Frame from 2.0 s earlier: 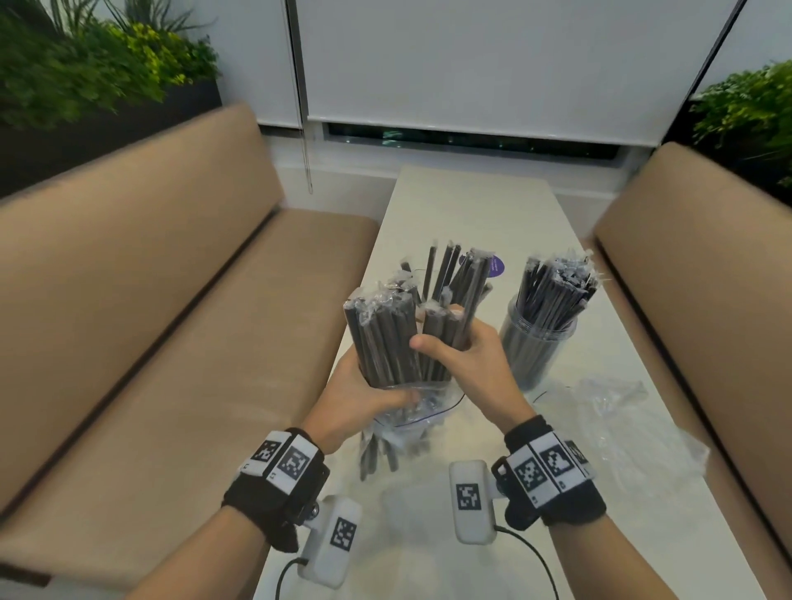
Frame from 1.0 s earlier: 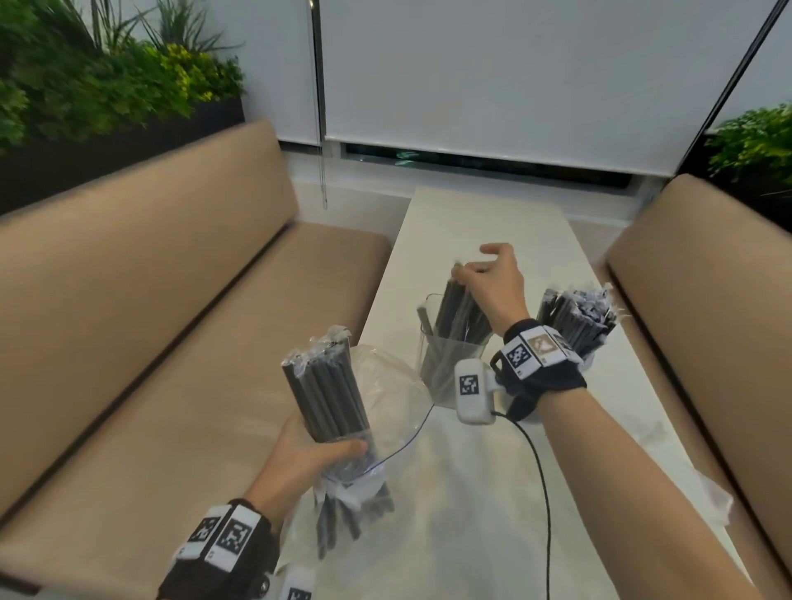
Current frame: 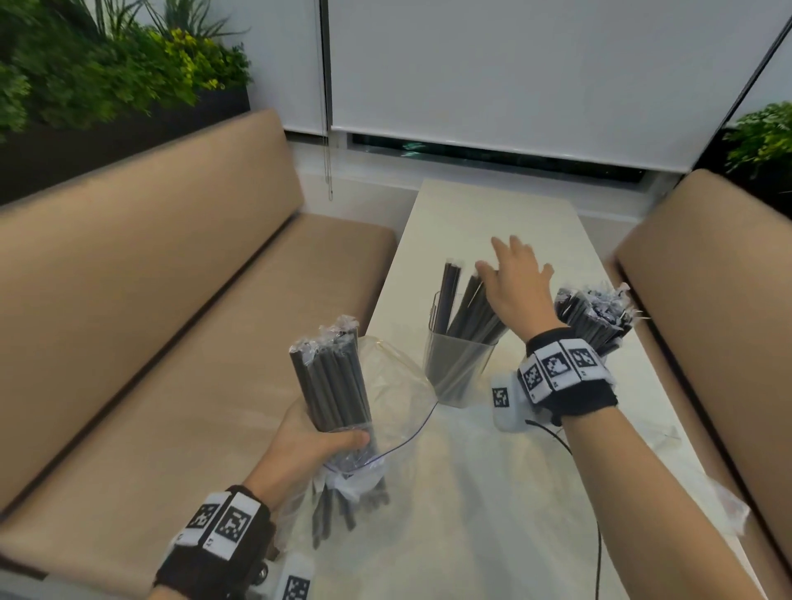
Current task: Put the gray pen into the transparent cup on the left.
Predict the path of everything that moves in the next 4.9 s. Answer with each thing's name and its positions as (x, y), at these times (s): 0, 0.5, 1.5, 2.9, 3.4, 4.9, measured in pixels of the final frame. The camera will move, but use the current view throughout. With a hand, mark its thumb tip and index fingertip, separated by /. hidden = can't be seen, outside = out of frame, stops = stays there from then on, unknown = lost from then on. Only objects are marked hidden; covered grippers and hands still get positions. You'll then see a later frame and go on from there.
clear zip plastic bag: (369, 435) (403, 479) (423, 443) (403, 458) (451, 415) (469, 513)
bunch of gray pens: (337, 402) (389, 413) (400, 410) (398, 392) (496, 364) hidden
bunch of gray pens: hidden (424, 388) (572, 273) (471, 312) hidden hidden
left hand: (369, 443)/(354, 397) (418, 460)/(418, 408) (425, 448)/(414, 398) (420, 430)/(398, 369) (478, 459)/(458, 378) unknown
right hand: (484, 264)/(493, 249) (387, 386)/(401, 357) (583, 157)/(611, 176) (371, 392)/(395, 356) (492, 314)/(493, 324) unknown

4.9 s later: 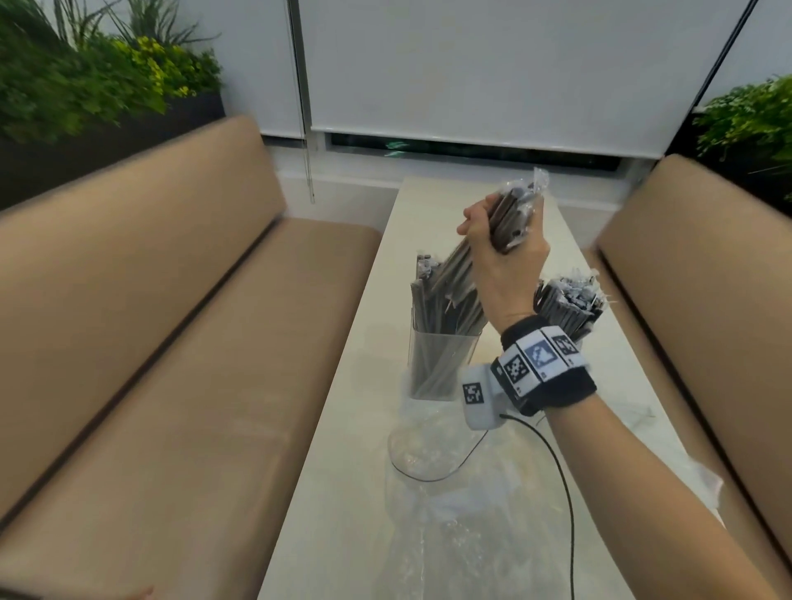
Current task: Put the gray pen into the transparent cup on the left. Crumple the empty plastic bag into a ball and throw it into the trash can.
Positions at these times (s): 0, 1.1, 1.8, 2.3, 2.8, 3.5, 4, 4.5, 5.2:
crinkled clear plastic bag: (674, 458) (674, 458) (674, 458) (674, 458) (674, 458) (674, 458) (674, 458) (688, 488) (675, 524)

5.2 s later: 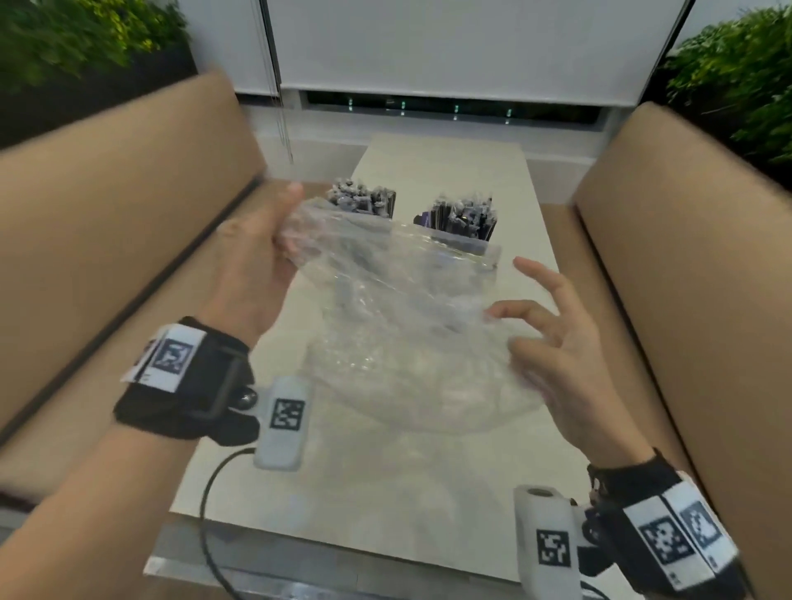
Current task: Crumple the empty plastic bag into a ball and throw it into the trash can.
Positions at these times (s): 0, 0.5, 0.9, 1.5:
crinkled clear plastic bag: (408, 322) (311, 340) (332, 376) (358, 371)
left hand: (305, 186)/(320, 201) (252, 279)/(224, 267) (356, 429)/(329, 348) (359, 383)/(374, 373)
right hand: (511, 354)/(513, 266) (389, 333)/(402, 316) (374, 399)/(404, 363) (352, 397)/(354, 347)

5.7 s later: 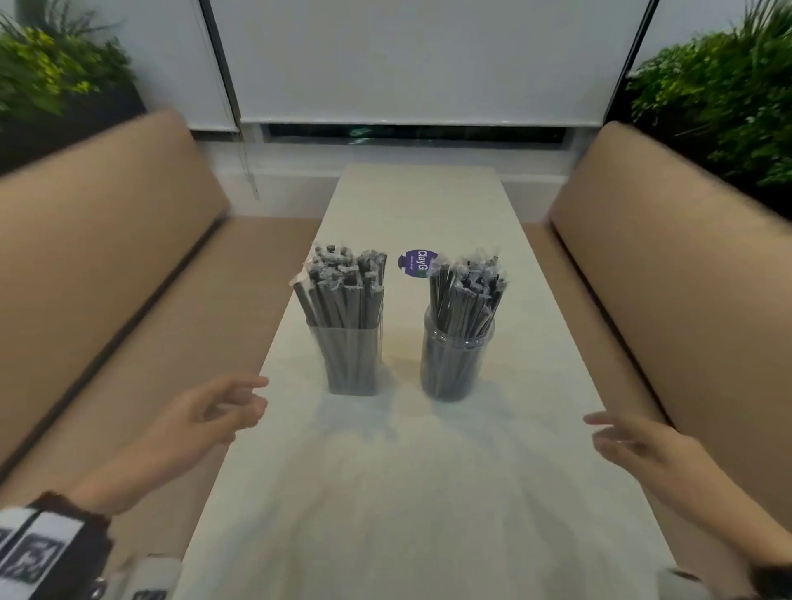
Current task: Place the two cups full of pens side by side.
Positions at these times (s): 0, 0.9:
square transparent cup: (349, 359) (378, 308)
round transparent cup of pens: (454, 353) (460, 297)
bunch of gray pens: (345, 303) (377, 262)

